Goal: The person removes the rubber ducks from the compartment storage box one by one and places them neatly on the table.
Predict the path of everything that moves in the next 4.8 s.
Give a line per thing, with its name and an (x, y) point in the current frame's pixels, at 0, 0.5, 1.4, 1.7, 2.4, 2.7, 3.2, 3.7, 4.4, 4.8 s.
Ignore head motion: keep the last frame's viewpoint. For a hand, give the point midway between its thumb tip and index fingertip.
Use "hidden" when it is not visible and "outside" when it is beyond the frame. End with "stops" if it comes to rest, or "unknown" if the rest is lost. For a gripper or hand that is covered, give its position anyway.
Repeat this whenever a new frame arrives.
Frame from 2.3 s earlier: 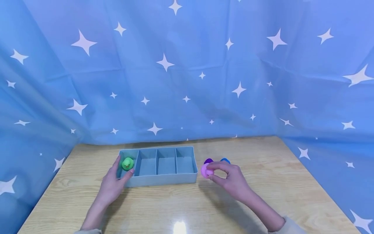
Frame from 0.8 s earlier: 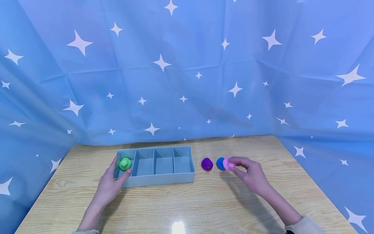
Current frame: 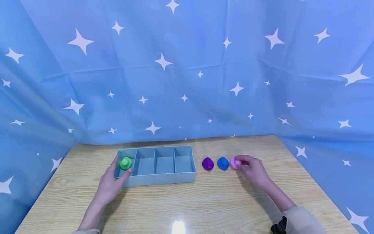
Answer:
right hand: (242, 162) (241, 162) (226, 154) (206, 153) (169, 159) (163, 160) (159, 160) (159, 162) (152, 158) (146, 157)

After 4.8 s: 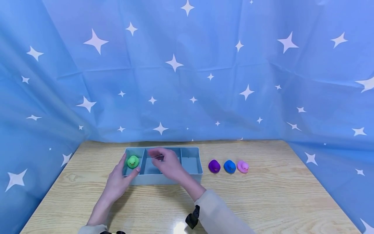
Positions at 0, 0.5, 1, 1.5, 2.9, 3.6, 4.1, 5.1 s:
green rubber duck: (133, 162) (133, 162) (133, 162) (133, 163) (131, 165) (133, 158) (151, 150) (209, 150)
right hand: (154, 156) (144, 154) (135, 160) (134, 162) (134, 165) (135, 157) (154, 149) (215, 152)

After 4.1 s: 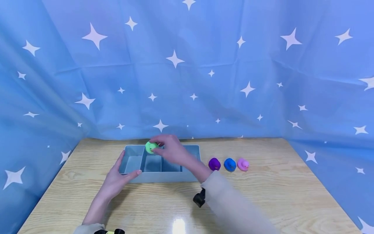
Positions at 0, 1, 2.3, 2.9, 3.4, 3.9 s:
green rubber duck: (151, 148) (210, 148) (255, 157) (257, 164) stops
right hand: (154, 147) (216, 151) (260, 158) (263, 163) stops

